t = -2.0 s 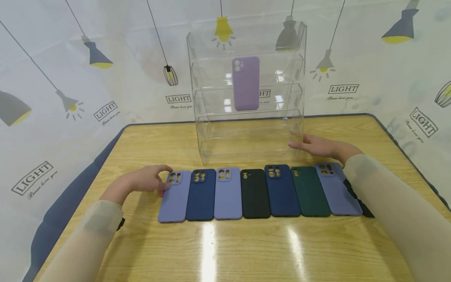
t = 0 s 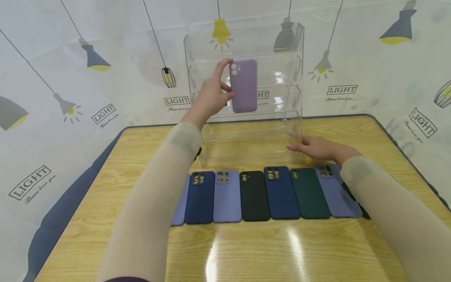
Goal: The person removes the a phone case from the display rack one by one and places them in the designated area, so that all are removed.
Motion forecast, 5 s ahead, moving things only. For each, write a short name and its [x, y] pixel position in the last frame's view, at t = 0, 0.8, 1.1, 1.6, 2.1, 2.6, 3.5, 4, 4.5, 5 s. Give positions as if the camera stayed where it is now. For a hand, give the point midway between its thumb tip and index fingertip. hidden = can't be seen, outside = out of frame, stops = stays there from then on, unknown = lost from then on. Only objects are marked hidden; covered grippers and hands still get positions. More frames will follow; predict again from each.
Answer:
light pinkish-purple phone case: [244, 85] [245, 86] [245, 86] [245, 87] [239, 73] [216, 86] [140, 139] [137, 184] [144, 200] [148, 202]
left hand: [234, 80] [237, 81] [236, 81] [236, 81] [229, 68] [206, 76] [136, 126] [139, 168] [145, 187] [148, 189]

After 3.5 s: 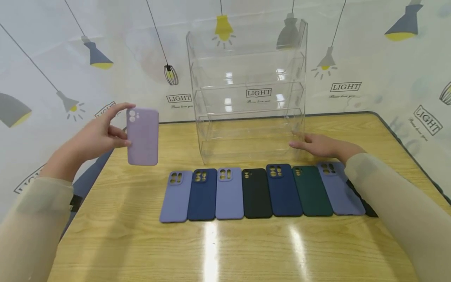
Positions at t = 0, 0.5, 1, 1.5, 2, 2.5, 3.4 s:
light pinkish-purple phone case: [142, 137] [140, 181] [147, 197] [151, 199] stops
left hand: [138, 124] [142, 165] [148, 184] [150, 186] [153, 184] stops

